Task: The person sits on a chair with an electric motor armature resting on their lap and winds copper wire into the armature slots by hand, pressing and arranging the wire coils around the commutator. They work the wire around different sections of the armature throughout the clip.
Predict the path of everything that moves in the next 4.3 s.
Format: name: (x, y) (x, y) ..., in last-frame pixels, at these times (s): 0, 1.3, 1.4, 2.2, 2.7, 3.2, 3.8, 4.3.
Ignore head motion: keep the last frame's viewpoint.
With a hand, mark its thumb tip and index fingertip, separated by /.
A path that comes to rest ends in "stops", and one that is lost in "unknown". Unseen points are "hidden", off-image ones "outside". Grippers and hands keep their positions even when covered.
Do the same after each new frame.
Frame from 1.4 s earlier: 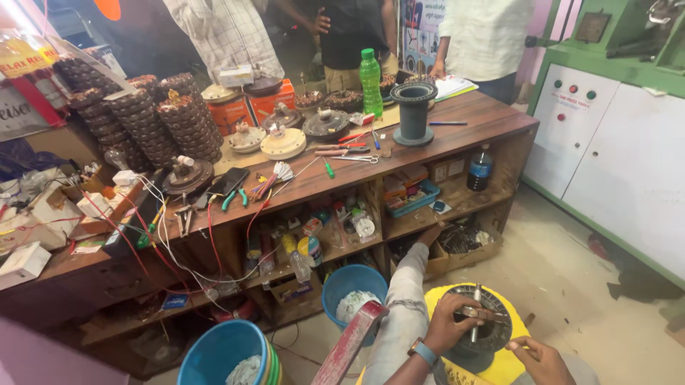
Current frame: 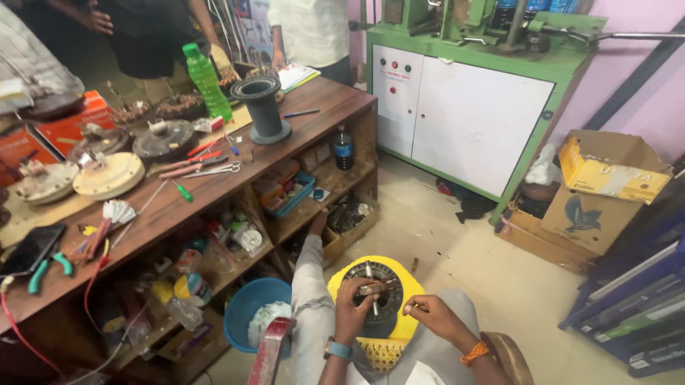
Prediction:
small thin brown stick: (420, 308) (412, 313) (413, 313) (409, 308) (409, 312) (407, 307) (412, 310) (406, 324)
right hand: (405, 308)/(405, 313) (401, 317)/(398, 309) (402, 319)/(399, 312) (398, 308)/(393, 307) (399, 312)/(396, 315) (396, 309)/(391, 310) (399, 310)/(397, 317) (394, 329)/(393, 332)

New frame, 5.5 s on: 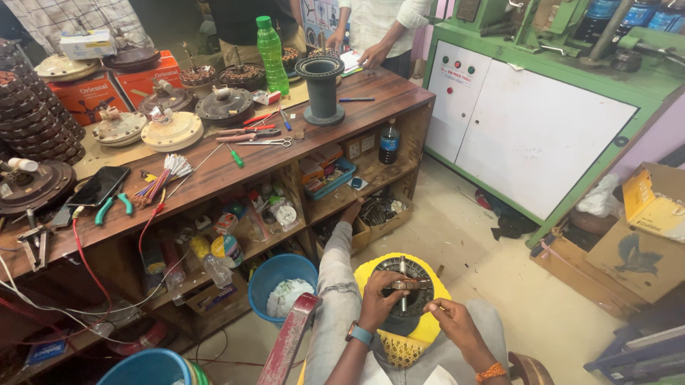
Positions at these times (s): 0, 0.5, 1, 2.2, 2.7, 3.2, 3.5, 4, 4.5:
small thin brown stick: (441, 309) (433, 318) (431, 319) (445, 312) (452, 309) (451, 315) (455, 313) (448, 323) (443, 320)
right hand: (429, 307)/(424, 311) (423, 315)/(420, 314) (421, 316)/(419, 314) (435, 311)/(431, 309) (443, 309)/(440, 306) (440, 317)/(435, 312) (445, 318)/(440, 311) (437, 324)/(434, 322) (433, 322)/(427, 318)

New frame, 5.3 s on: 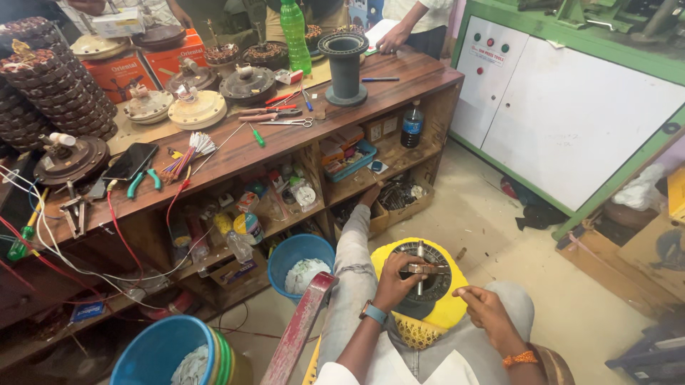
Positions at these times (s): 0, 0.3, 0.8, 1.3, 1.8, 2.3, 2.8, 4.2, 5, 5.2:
small thin brown stick: (471, 296) (462, 296) (462, 296) (458, 300) (469, 301) (470, 323) (465, 280) hidden hidden hidden
left hand: (424, 278)/(420, 264) (424, 276)/(421, 262) (425, 278)/(419, 264) (423, 279)/(421, 262) (426, 282)/(425, 266) (435, 289)/(432, 269) (432, 287)/(429, 270) (417, 253)/(419, 245) (426, 256)/(427, 226) (428, 256)/(427, 224)
right hand: (461, 292)/(452, 295) (452, 292)/(447, 291) (453, 294)/(445, 294) (448, 298)/(445, 311) (460, 304)/(452, 303) (457, 322)/(452, 325) (458, 280)/(456, 283) (430, 252)/(438, 249) (425, 254)/(432, 253) (427, 271)/(435, 275)

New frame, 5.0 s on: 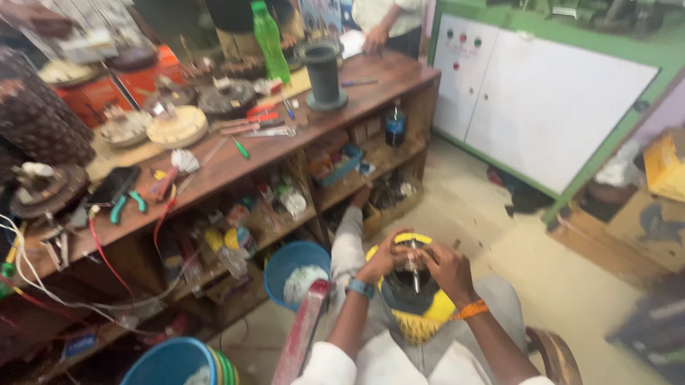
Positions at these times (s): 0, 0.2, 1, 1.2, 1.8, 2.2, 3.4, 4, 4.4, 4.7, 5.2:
copper-wound motor armature with steel shaft: (413, 262) (417, 269) (421, 276) (422, 276) (423, 274) (422, 272) (427, 275) (421, 268) stops
small thin brown stick: hidden hidden (438, 303) (448, 300) (447, 266) hidden hidden hidden hidden hidden hidden
left hand: (419, 253)/(418, 224) (421, 254)/(417, 222) (418, 277)/(422, 256) (428, 286)/(427, 265) (430, 282)/(426, 267) (425, 264)/(418, 231) (434, 286)/(434, 264) (428, 277)/(427, 260) stops
right hand: (418, 251)/(425, 250) (422, 268)/(430, 271) (427, 296)/(425, 296) (436, 295)/(433, 296) (436, 264)/(440, 264) (428, 263)/(433, 258) (431, 294)/(433, 291) (458, 298)/(457, 294) (458, 290)/(458, 286) (470, 267)/(470, 265) (541, 282)/(547, 271)

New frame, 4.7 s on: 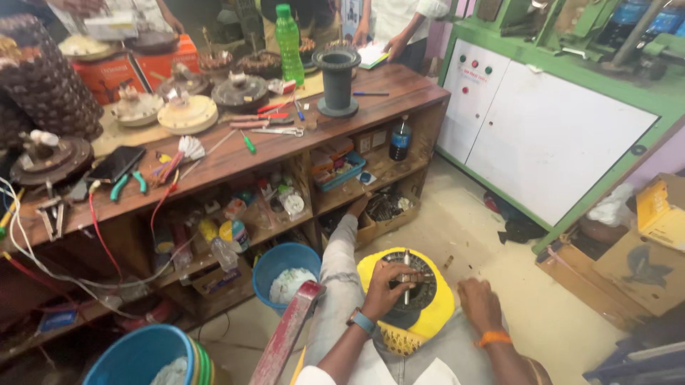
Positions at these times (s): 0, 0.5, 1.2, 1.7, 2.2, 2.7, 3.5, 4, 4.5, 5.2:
copper-wound motor armature with steel shaft: (408, 278) (409, 278) (402, 275) (402, 275) (402, 275) (402, 275) (402, 275) (404, 275) (404, 286) (397, 288)
small thin brown stick: hidden hidden hidden hidden hidden hidden hidden hidden (455, 294) (439, 310)
left hand: (413, 288)/(414, 272) (414, 289)/(415, 271) outside unknown
right hand: (456, 286)/(457, 284) (523, 309)/(530, 299) (499, 336)/(503, 325) (501, 325)/(504, 317) (499, 322)/(502, 315) (507, 333)/(510, 327) (525, 334)/(528, 332) (490, 319)/(484, 318) (448, 292)/(445, 288) (427, 307)/(428, 304)

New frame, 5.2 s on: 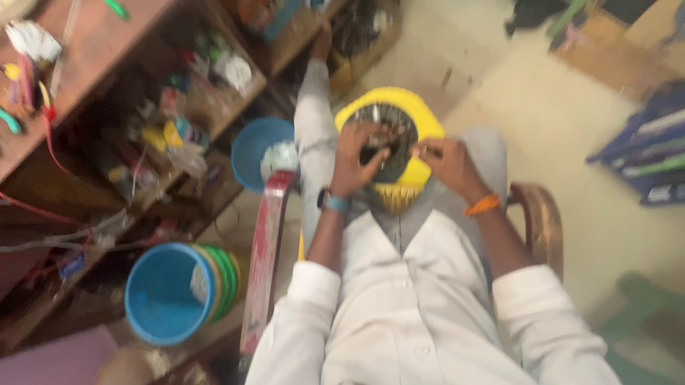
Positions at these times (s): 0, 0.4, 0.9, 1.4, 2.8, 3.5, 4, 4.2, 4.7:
copper-wound motor armature with steel shaft: (378, 140) (376, 126) (378, 120) (377, 121) (376, 119) (379, 128) stops
small thin brown stick: (428, 152) (423, 139) (423, 136) (421, 138) hidden hidden hidden hidden hidden
left hand: (388, 153)/(381, 131) (385, 136)/(378, 120) (382, 132)/(375, 116) (384, 132)/(376, 118) (379, 120)/(386, 100) (377, 125)/(389, 113) (385, 139)/(386, 116) stops
right hand: (414, 152)/(416, 148) (408, 144)/(407, 141) (408, 139)/(407, 139) (408, 140)/(401, 141) (405, 136)/(409, 139) (395, 152)/(398, 152) (399, 151)/(400, 156) stops

